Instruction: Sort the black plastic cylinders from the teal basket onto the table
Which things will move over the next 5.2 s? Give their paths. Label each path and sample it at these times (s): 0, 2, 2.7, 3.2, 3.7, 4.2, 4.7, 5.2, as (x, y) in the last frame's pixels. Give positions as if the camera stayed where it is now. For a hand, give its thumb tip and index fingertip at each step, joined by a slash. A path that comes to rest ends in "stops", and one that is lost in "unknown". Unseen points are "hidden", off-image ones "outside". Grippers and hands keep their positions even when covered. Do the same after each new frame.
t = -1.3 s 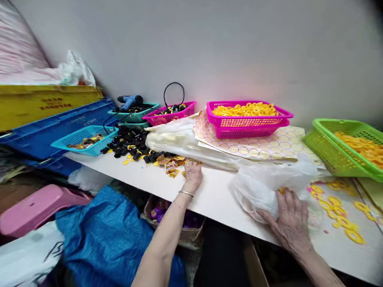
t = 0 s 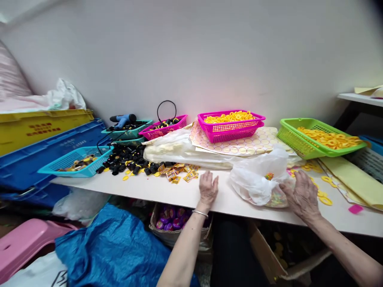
white plastic bag of colorful beads: (260, 179) (260, 179) (271, 179) (271, 180) (272, 179) (271, 183) (266, 181) (264, 182)
left hand: (218, 178)/(217, 175) (355, 205)/(342, 206) (273, 189)/(258, 168) (272, 192)/(264, 173) (278, 182)/(259, 159) (263, 169)/(261, 173) (250, 167)/(250, 168) (257, 165)/(254, 170)

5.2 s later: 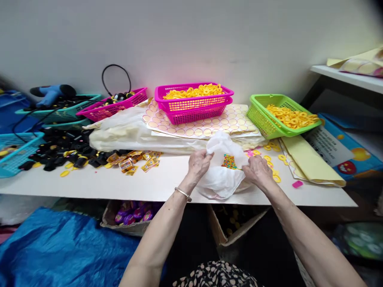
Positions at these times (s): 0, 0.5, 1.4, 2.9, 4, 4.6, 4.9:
white plastic bag of colorful beads: (223, 168) (220, 169) (217, 171) (209, 164) stops
bunch of loose yellow rings: (271, 166) (271, 166) (271, 166) (261, 150) (272, 148) stops
left hand: (213, 153)/(212, 158) (211, 154)/(209, 153) (220, 159)/(210, 148) (218, 156)/(212, 153) (219, 154)/(214, 149) (218, 155)/(212, 150) (217, 156)/(211, 151)
right hand: (244, 166)/(246, 165) (260, 161)/(256, 162) (254, 165)/(264, 153) (259, 154)/(259, 153) (248, 161)/(248, 157) (247, 150)/(249, 149) (244, 148)/(248, 147)

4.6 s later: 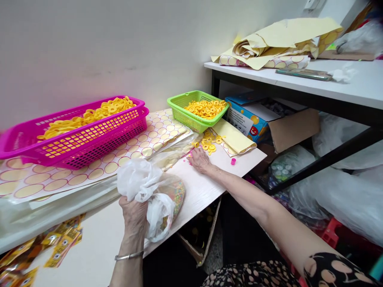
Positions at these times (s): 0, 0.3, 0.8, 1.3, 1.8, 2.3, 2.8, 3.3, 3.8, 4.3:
white plastic bag of colorful beads: (153, 198) (152, 198) (154, 199) (167, 185) (217, 152) (217, 156) (207, 159) (207, 157) (212, 155) (209, 159)
small pink plastic piece: (233, 161) (233, 161) (233, 161) (238, 159) (243, 156) (243, 158) (246, 157) (246, 157) (245, 155) hidden
left hand: (153, 187)/(145, 183) (152, 188)/(144, 186) (153, 188)/(145, 186) (168, 174)/(160, 170) (222, 141)/(218, 138) (224, 151)/(220, 144) (201, 152)/(200, 143) (211, 156)/(209, 147) (200, 164)/(202, 152) (204, 163)/(205, 146)
right hand: (188, 157)/(191, 154) (185, 156)/(189, 152) (197, 159)/(198, 155) (230, 161)/(229, 160) (242, 159)/(240, 154) (243, 162)/(242, 153) (221, 185)/(223, 148) (220, 160)/(215, 142) (243, 157)/(242, 154) (215, 143)/(212, 142)

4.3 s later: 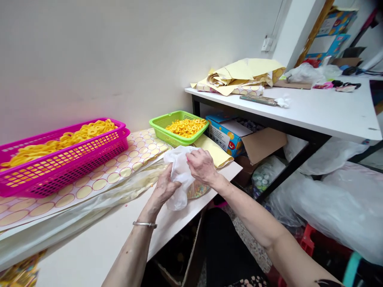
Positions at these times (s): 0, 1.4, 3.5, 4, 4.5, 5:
white plastic bag of colorful beads: (186, 177) (197, 162) (193, 166) stops
left hand: (181, 182)/(182, 165) (203, 181)/(195, 163) outside outside/(205, 284) outside outside/(140, 277)
right hand: (189, 162)/(188, 161) (189, 158)/(191, 154) unknown

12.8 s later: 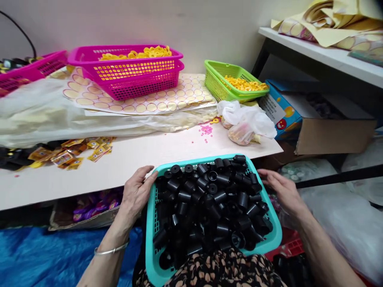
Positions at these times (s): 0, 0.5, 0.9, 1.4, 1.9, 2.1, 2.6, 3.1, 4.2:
teal basket of black cylinders: (209, 215) (206, 228) (204, 225) (207, 224) (203, 225) stops
black plastic cylinder: hidden hidden hidden hidden hidden (190, 170) (186, 172) (211, 171) (206, 168)
black plastic cylinder: hidden hidden hidden hidden hidden (230, 166) (218, 171) (229, 172) (220, 170)
right hand: (267, 177)/(259, 171) (257, 195)/(248, 185) (254, 196)/(247, 186) (260, 190)/(256, 181) (232, 168)/(226, 164) (232, 170)/(226, 164) (217, 182)/(213, 168) (228, 181)/(226, 167) (220, 172)/(213, 167)

